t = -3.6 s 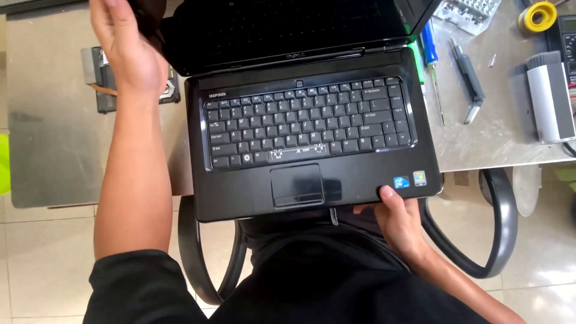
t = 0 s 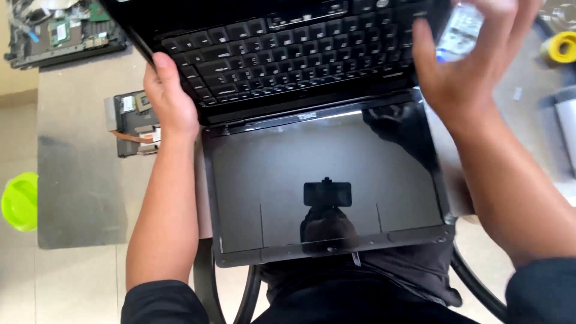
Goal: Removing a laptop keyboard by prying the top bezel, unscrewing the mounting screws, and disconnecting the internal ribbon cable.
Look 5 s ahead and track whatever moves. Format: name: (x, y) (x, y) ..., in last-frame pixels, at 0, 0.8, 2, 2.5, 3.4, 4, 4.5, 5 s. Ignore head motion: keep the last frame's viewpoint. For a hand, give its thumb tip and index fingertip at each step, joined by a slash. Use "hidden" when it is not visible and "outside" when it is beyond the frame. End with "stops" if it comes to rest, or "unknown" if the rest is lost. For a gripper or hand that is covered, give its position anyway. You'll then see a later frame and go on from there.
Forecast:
black Dell laptop: (311, 121) (299, 109) (300, 110) (302, 112) (305, 111) (308, 109) (306, 115) (304, 113)
left hand: (157, 59)/(174, 44) (157, 55)/(178, 46) (154, 55)/(170, 72) (155, 56)/(174, 69) (157, 57)/(179, 52) (161, 57)/(173, 34) (159, 58)/(179, 49) (160, 59)/(175, 41)
right hand: (412, 27)/(441, 25) (319, 117)/(349, 118) (300, 123)/(339, 117) (306, 108)/(340, 107) (330, 75)/(331, 84) (327, 91)/(335, 91) (320, 84)/(326, 79) (427, 50)/(441, 48)

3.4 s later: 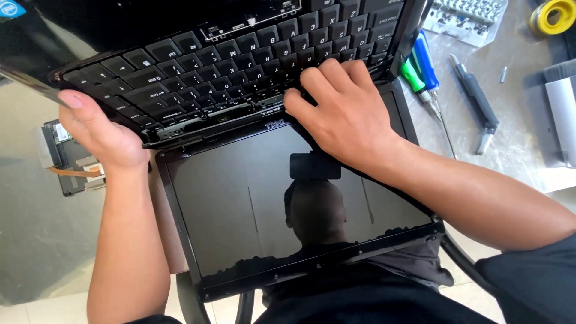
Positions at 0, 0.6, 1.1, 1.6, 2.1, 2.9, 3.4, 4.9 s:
black keyboard bezel strip: (268, 115) (274, 121) (269, 120) (266, 107) (271, 104) stops
left hand: (64, 99)/(100, 76) (67, 99)/(83, 56) (67, 99)/(99, 71) (68, 101)/(89, 63) (70, 95)/(106, 85) (77, 97)/(101, 64) (81, 99)/(85, 60) (238, 144)/(224, 117)
right hand: (299, 86)/(302, 97) (297, 103)/(307, 105) (287, 98)/(294, 92) (411, 35)/(428, 32) (386, 61)/(427, 34) (389, 65)/(430, 39) (389, 66)/(430, 38) (411, 38)/outside

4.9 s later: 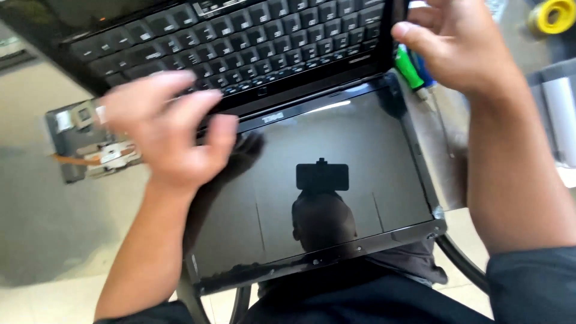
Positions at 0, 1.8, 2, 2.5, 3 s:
black Dell laptop: (275, 117) (261, 119) (276, 116) (275, 116) (281, 111)
black keyboard bezel strip: (264, 95) (256, 96) (260, 96) (264, 96) (278, 91)
left hand: (219, 114)/(207, 88) (244, 101)/(238, 90) (247, 102)/(243, 88) (235, 94)/(256, 83) (271, 98)/(268, 78)
right hand: (394, 26)/outside (357, 71)/(367, 44) (375, 51)/(396, 32) (386, 34)/(414, 23) (380, 67)/(407, 37)

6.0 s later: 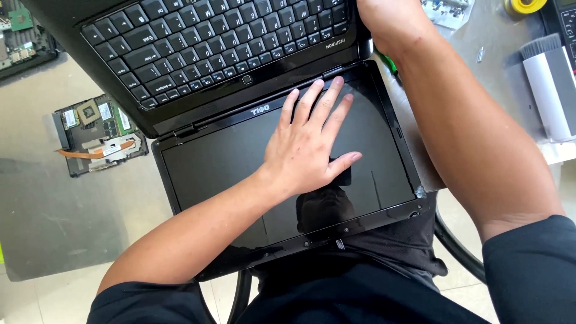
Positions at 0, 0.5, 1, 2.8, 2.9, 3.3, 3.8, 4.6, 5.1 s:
black Dell laptop: hidden hidden (263, 113) hidden (255, 115) (258, 111) (248, 101) (245, 88) (246, 91)
black keyboard bezel strip: hidden hidden (265, 89) (279, 167) (275, 167) stops
left hand: (359, 156)/(349, 96) (289, 105)/(279, 60) (226, 76)/(198, 48) (169, 139)/(166, 129) (165, 140)/(163, 128) (21, 42)/outside (69, 54)/(58, 26) (69, 44)/(63, 20) (68, 44)/(60, 19)

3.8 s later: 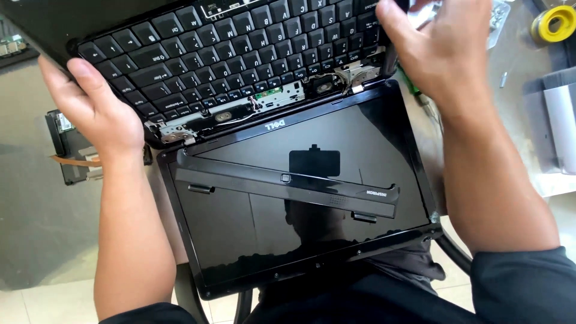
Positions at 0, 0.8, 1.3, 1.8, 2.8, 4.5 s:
black Dell laptop: (275, 122) (272, 109) (272, 112) (274, 110) (264, 140) (206, 173)
black keyboard bezel strip: (285, 184) (285, 184) (285, 184) (285, 184) (290, 183) outside
left hand: (71, 65)/(57, 29) (73, 55)/(63, 23) (72, 55)/(60, 22) (72, 55)/(67, 24) (76, 73)/(85, 78) (55, 79)/(44, 38)
right hand: outside (383, 38)/(414, 5) (389, 53)/(412, 6) (390, 48)/outside (298, 199)/(299, 160) outside

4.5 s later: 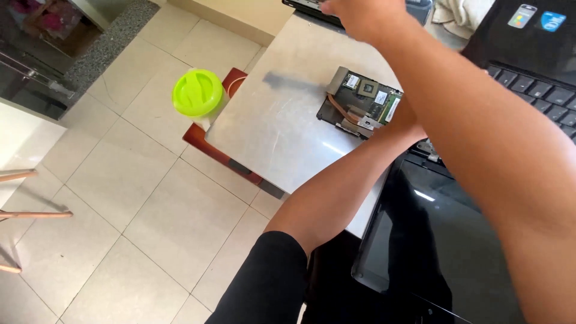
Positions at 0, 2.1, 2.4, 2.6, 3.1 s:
black Dell laptop: (468, 198) (492, 229) (499, 295) (478, 294) (532, 314)
left hand: (452, 75)/(443, 44) (448, 116)/(434, 112) (373, 200)/(366, 178) (363, 262)/(347, 234) (425, 254)/(410, 228)
right hand: (327, 12)/(347, 16) outside outside outside outside

